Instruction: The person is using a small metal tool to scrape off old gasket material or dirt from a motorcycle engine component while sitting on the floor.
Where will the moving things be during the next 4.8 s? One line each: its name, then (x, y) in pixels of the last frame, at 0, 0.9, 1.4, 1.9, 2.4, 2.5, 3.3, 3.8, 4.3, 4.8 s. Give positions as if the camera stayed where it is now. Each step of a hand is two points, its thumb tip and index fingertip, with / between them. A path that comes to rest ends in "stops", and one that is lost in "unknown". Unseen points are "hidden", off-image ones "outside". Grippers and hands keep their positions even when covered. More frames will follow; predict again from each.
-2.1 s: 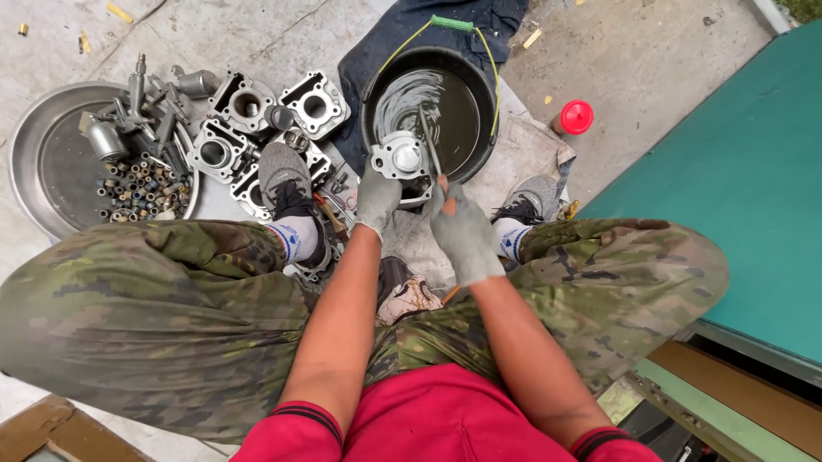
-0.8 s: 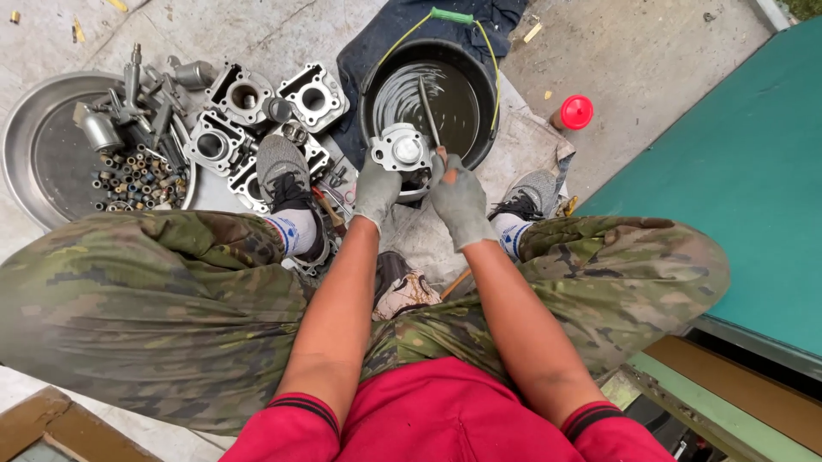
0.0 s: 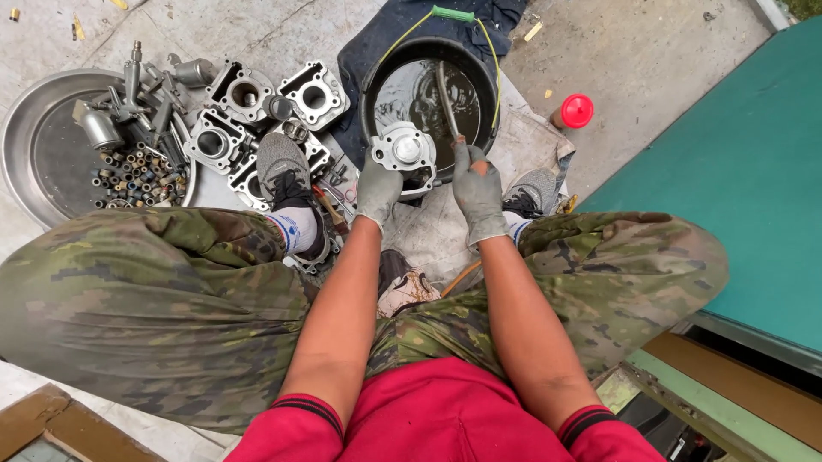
thin metal scraping tool: (448, 108) (436, 116) (435, 112) (436, 115) (435, 114) (435, 114) (434, 112) (436, 134) (437, 146) (455, 135)
left hand: (397, 163)/(385, 151) (397, 171)/(383, 152) (397, 176)/(383, 154) (396, 179)/(384, 157) (396, 181)/(382, 157) (396, 182)/(382, 157) (396, 185)/(381, 161) (394, 176)/(385, 155) (396, 168)/(389, 151) (399, 158)/(388, 150)
right hand: (460, 143)/(460, 154) (449, 147)/(454, 154) (447, 149)/(453, 154) (445, 152)/(452, 155) (444, 151)/(450, 155) (444, 150)/(450, 153) (443, 149)/(450, 151) (444, 163)/(450, 174) (440, 177)/(446, 193) (461, 149)/(467, 166)

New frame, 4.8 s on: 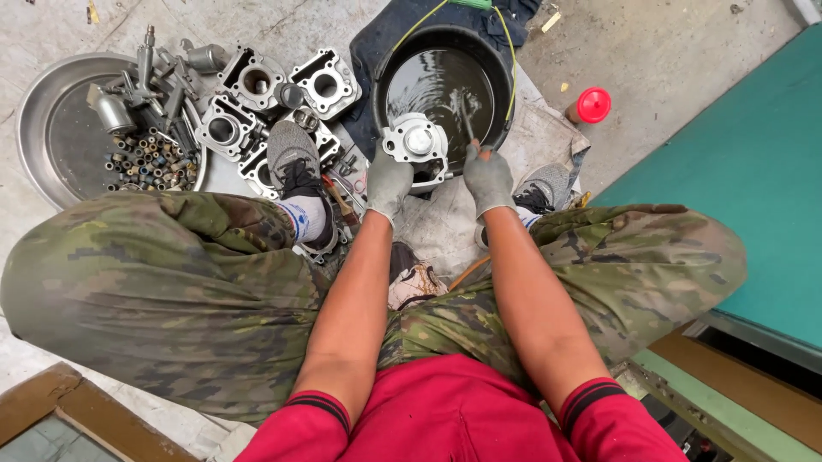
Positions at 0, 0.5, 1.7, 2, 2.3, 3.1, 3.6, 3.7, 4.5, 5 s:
thin metal scraping tool: (467, 127) (444, 131) (447, 95) (462, 138) (444, 126) (448, 127) (438, 101) (440, 134) (439, 136) (454, 98)
right hand: (474, 142)/(479, 159) (448, 149)/(456, 153) (450, 133)/(456, 143) (464, 146)/(469, 160) (453, 152)/(458, 159) (449, 166)/(457, 166) (439, 147)/(447, 144) (435, 173)/(443, 173) (435, 171)/(444, 174) (456, 132)/(464, 137)

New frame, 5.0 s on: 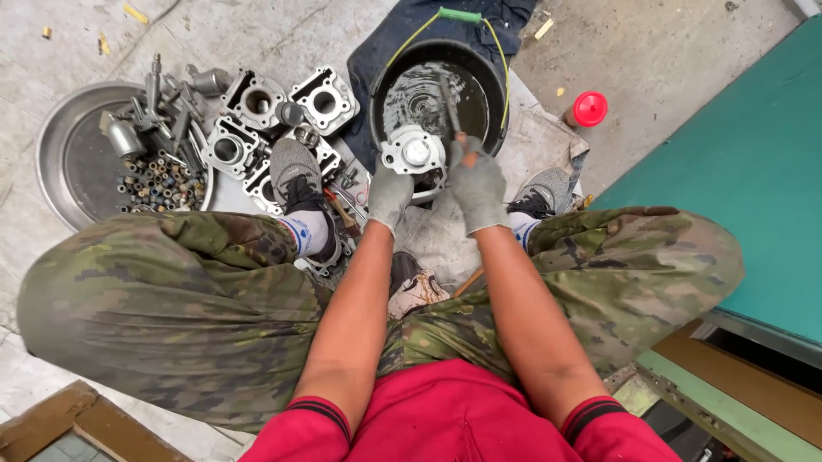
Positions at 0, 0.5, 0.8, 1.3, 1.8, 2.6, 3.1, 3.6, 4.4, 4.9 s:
thin metal scraping tool: (451, 109) (454, 139) (448, 128) (446, 122) (458, 138) (452, 127) (438, 138) (433, 110) (435, 111) (445, 120)
left hand: (418, 168)/(402, 154) (414, 151)/(393, 159) (411, 148)/(396, 155) (409, 152)/(393, 156) (409, 164)/(400, 155) (409, 167)/(401, 156) (417, 148)/(399, 152) (416, 151)/(400, 150) (410, 158)/(398, 154) (409, 162)/(400, 155)
right hand: (454, 142)/(463, 147) (466, 155)/(471, 160) (454, 170)/(457, 162) (447, 160)/(450, 154) (463, 170)/(469, 169) (455, 166)/(456, 159) (438, 176)/(445, 166) (439, 155)/(447, 141) (441, 156)/(449, 140) (446, 157)/(452, 145)

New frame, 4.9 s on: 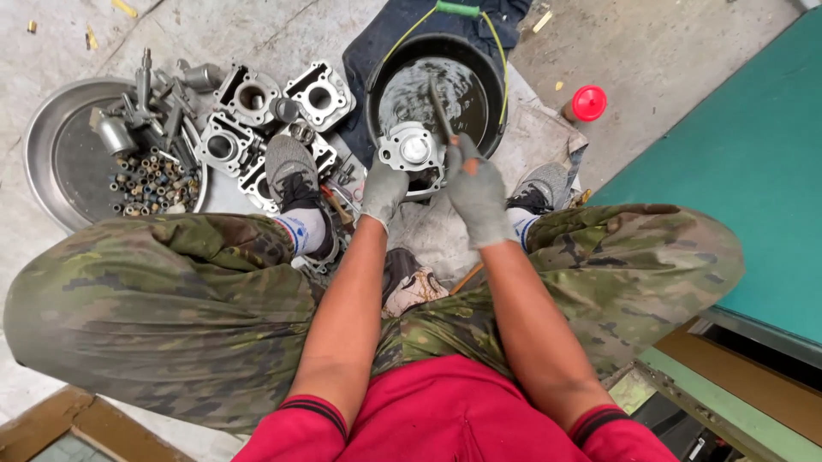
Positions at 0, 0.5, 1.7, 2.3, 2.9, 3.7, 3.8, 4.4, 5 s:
thin metal scraping tool: (442, 115) (453, 143) (451, 139) (448, 115) (442, 131) (444, 127) (442, 105) (451, 140) (443, 105)
right hand: (443, 153)/(450, 141) (451, 182)/(459, 171) (461, 173)/(468, 167) (456, 153)/(463, 144) (449, 167)/(456, 159) (452, 167)/(460, 154) (449, 150)/(459, 131) (455, 179)/(466, 168) (449, 150)/(459, 131)

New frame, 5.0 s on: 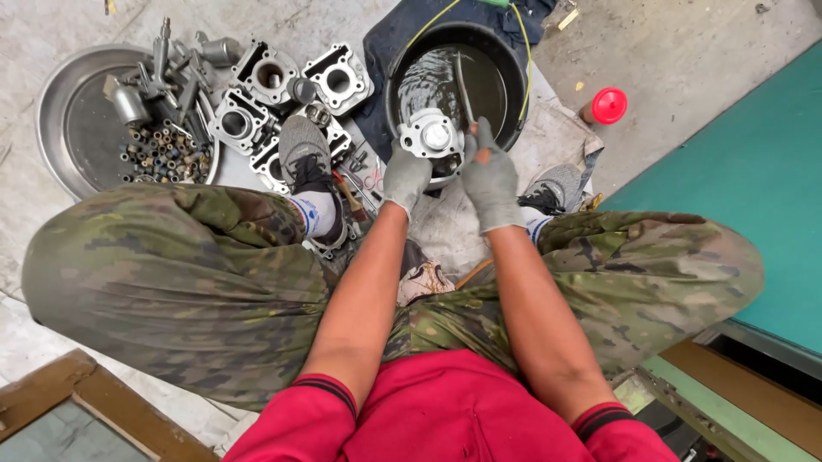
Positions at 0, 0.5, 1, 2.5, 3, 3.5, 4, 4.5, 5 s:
thin metal scraping tool: (465, 94) (488, 94) (473, 121) (472, 104) (470, 125) (466, 107) (470, 135) (463, 112) (451, 127)
right hand: (467, 140)/(478, 122) (494, 129)/(501, 120) (485, 144)/(490, 138) (474, 154)/(481, 139) (465, 177)/(471, 161) (464, 161)/(471, 144) (467, 184)/(478, 168) (468, 159)/(477, 145) (450, 183)/(462, 158)

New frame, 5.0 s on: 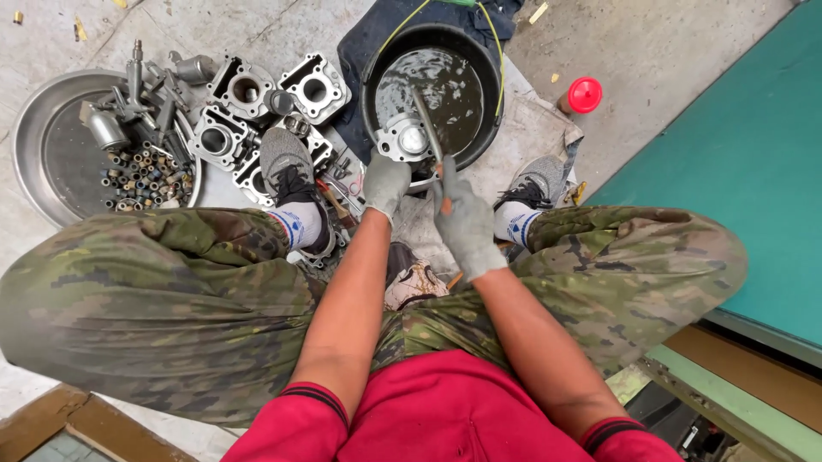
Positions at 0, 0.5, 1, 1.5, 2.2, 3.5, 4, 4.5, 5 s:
thin metal scraping tool: (428, 128) (428, 116) (429, 132) (434, 118) (460, 115) (437, 126) (456, 139) (440, 125) (439, 108)
left hand: (399, 155)/(388, 149) (402, 157)/(388, 152) (415, 161)/(395, 146) (405, 163)/(392, 148) (399, 163)/(386, 155) (399, 160)/(385, 146) (403, 160)/(387, 151) (400, 172)/(387, 162) (403, 176)/(380, 161)
right hand: (431, 184)/(442, 158) (434, 167)/(444, 142) (431, 184)/(440, 160) (436, 166)/(443, 146) (464, 147)/(469, 139) (434, 173)/(439, 163) (458, 154)/(459, 148) (449, 167)/(454, 159) (440, 155)/(446, 136)

